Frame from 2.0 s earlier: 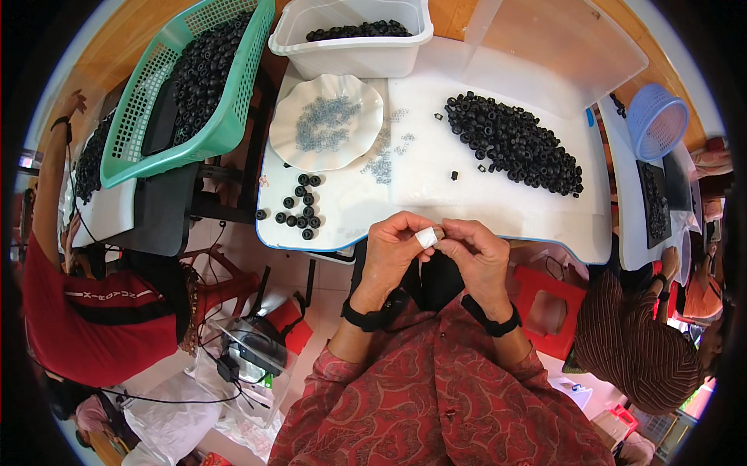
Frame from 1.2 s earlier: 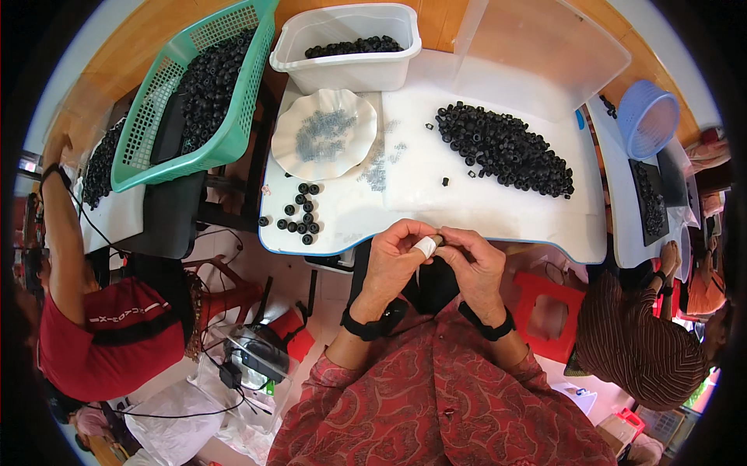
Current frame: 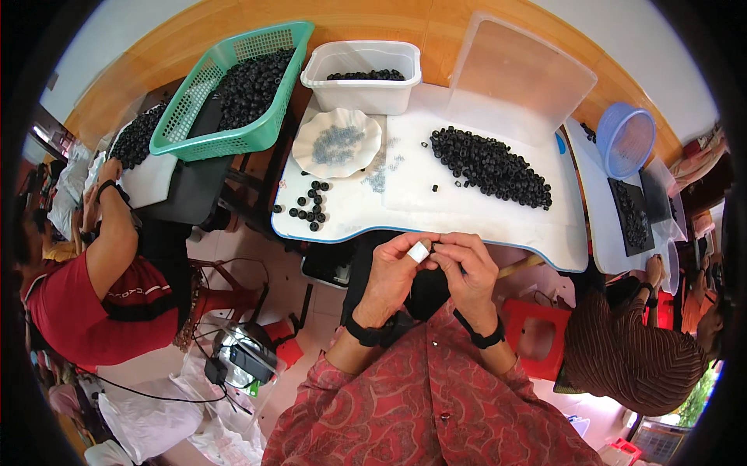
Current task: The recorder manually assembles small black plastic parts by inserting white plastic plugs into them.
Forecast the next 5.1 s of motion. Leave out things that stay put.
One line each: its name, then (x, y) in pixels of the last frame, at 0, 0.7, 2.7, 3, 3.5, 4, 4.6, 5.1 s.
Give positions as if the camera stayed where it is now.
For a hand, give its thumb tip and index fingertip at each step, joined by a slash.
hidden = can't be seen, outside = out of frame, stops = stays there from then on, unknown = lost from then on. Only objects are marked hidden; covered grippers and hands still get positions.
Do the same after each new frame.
round black plastic cap: (427, 246) (422, 236) (415, 228) (419, 229) (420, 231) stops
left hand: (425, 243)/(435, 235) (417, 238)/(422, 227) (405, 229)/(414, 217) (408, 231)/(417, 219) (411, 231)/(419, 220) stops
right hand: (439, 252)/(442, 245) (433, 242)/(432, 236) (435, 228)/(433, 220) (434, 233)/(433, 224) (430, 235)/(431, 226) stops

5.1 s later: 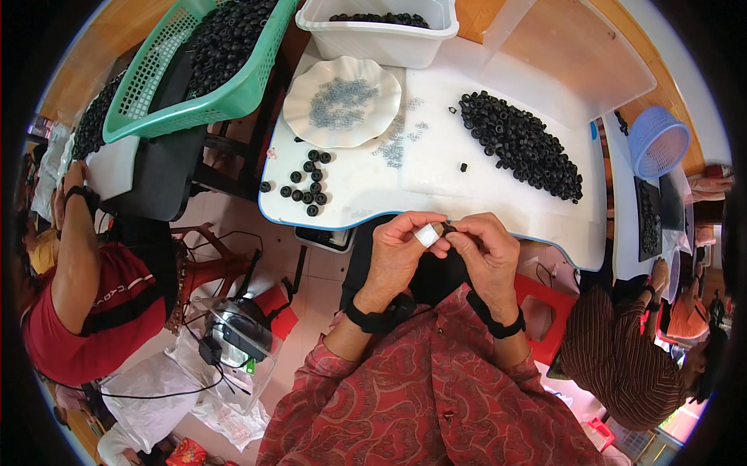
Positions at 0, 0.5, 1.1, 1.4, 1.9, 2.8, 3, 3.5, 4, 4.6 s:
left hand: (435, 227)/(443, 215) (432, 232)/(440, 222) (437, 216)/(445, 211) (440, 216)/(451, 208) (442, 217)/(455, 210) (451, 229)/(460, 219) (450, 233)/(458, 222) (450, 241)/(458, 228) (466, 236)/(468, 236) (447, 241)/(454, 230)
right hand: (454, 234)/(460, 225) (451, 241)/(455, 231) (449, 225)/(452, 219) (452, 223)/(456, 220) (454, 225)/(457, 222) (474, 221)/(477, 214) (464, 217)/(463, 201) (450, 217)/(442, 208) stops

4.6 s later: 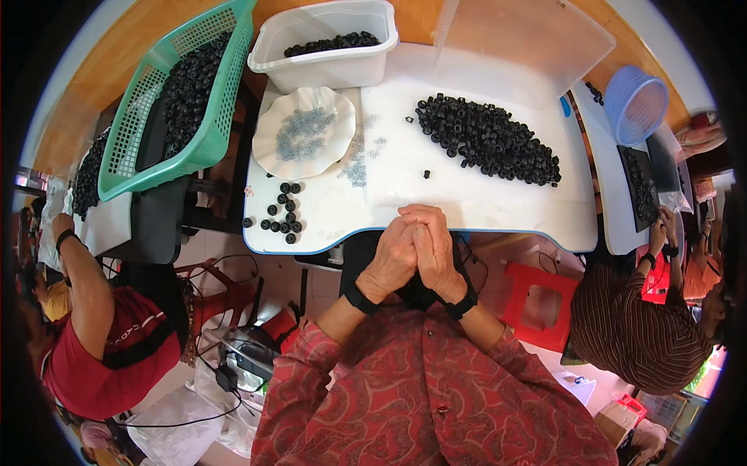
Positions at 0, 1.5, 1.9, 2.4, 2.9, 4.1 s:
round black plastic cap: hidden (425, 231) (391, 119) hidden hidden hidden
small black plastic insert: hidden (428, 232) (394, 120) hidden hidden hidden
left hand: (424, 247)/(428, 235) (418, 225)/(427, 221) (380, 115)/(388, 113) (360, 48)/(370, 54) (374, 158)/(374, 151) (372, 162)/(374, 154)
right hand: (418, 227)/(409, 219) (434, 233)/(435, 229) (441, 216)/(445, 215) (436, 218)/(439, 215) stops

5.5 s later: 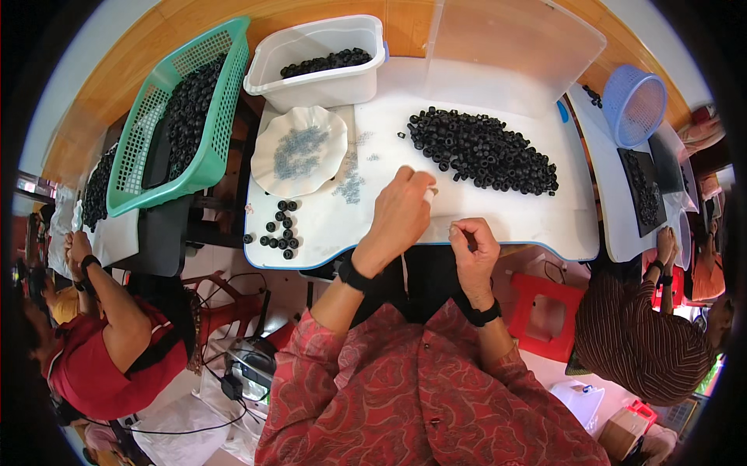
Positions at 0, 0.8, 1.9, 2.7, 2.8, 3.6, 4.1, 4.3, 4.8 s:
round black plastic cap: hidden hidden (415, 227) (420, 236) (420, 238) (409, 242) (408, 244) (403, 238) (399, 235)
left hand: (418, 194)/(429, 184) (436, 173)/(437, 166) (406, 232)/(415, 213) (409, 240)/(415, 224) (410, 241)/(415, 226) (398, 243)/(407, 230) (402, 245)/(408, 234) (394, 242)/(400, 228) (392, 238)/(398, 225)
right hand: (454, 230)/(456, 227) (449, 229)/(452, 229) (450, 230)/(453, 228) (432, 243)/(431, 234) (431, 244)/(431, 236) (421, 244)/(419, 241) (415, 243)/(417, 241) (432, 220)/(432, 212) (430, 212)/(432, 203)

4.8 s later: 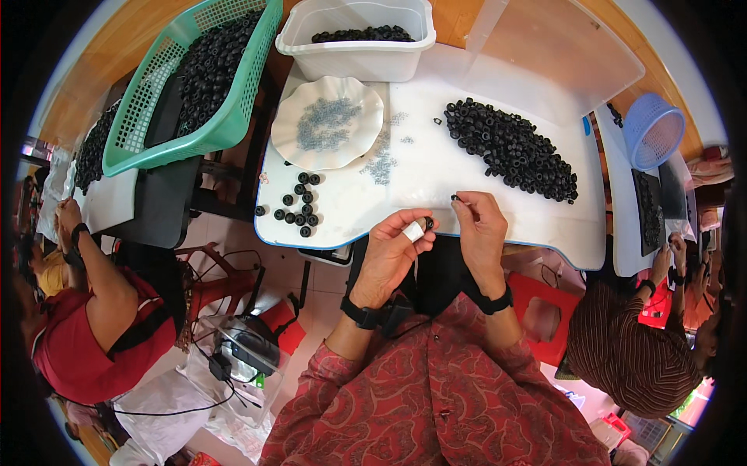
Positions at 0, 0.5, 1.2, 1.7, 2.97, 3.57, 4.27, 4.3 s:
small black plastic insert: (454, 198) (447, 220) (442, 224) (441, 225) (441, 225) (442, 229) hidden hidden
left hand: (419, 225)/(427, 212) (420, 222)/(428, 208) (424, 225)/(429, 210) (424, 225)/(431, 211) (423, 224)/(429, 210) (429, 228)/(435, 215) (441, 229)/(452, 220) (441, 230)/(452, 221)
right hand: (458, 203)/(461, 194) (448, 227)/(451, 216) (447, 230)/(448, 220) (446, 231)/(447, 221) (445, 231)/(447, 221) (445, 234)/(448, 225) (457, 231)/(457, 228) (457, 231)/(457, 228)

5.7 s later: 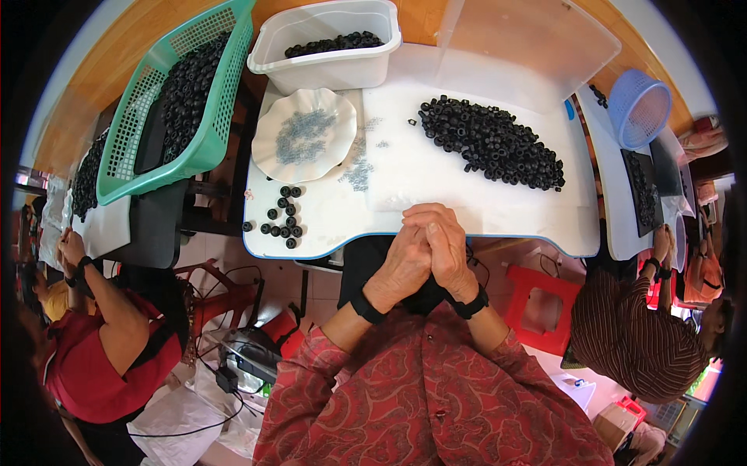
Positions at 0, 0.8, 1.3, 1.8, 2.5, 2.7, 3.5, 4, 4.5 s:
left hand: (434, 250)/(440, 241) (437, 248)/(444, 236) (448, 245)/(454, 234) (449, 249)/(458, 236) (455, 247)/(463, 239) (453, 245)/(462, 238) (442, 236)/(460, 225) (426, 235)/(437, 226) (412, 234)/(432, 222)
right hand: (433, 223)/(412, 224) (439, 220)/(417, 224) (447, 219)/(425, 222) (456, 215)/(430, 220) (461, 212)/(441, 213) (468, 215)/(455, 208) (468, 229)/(467, 222) (445, 230)/(445, 221) (440, 227)/(442, 221)

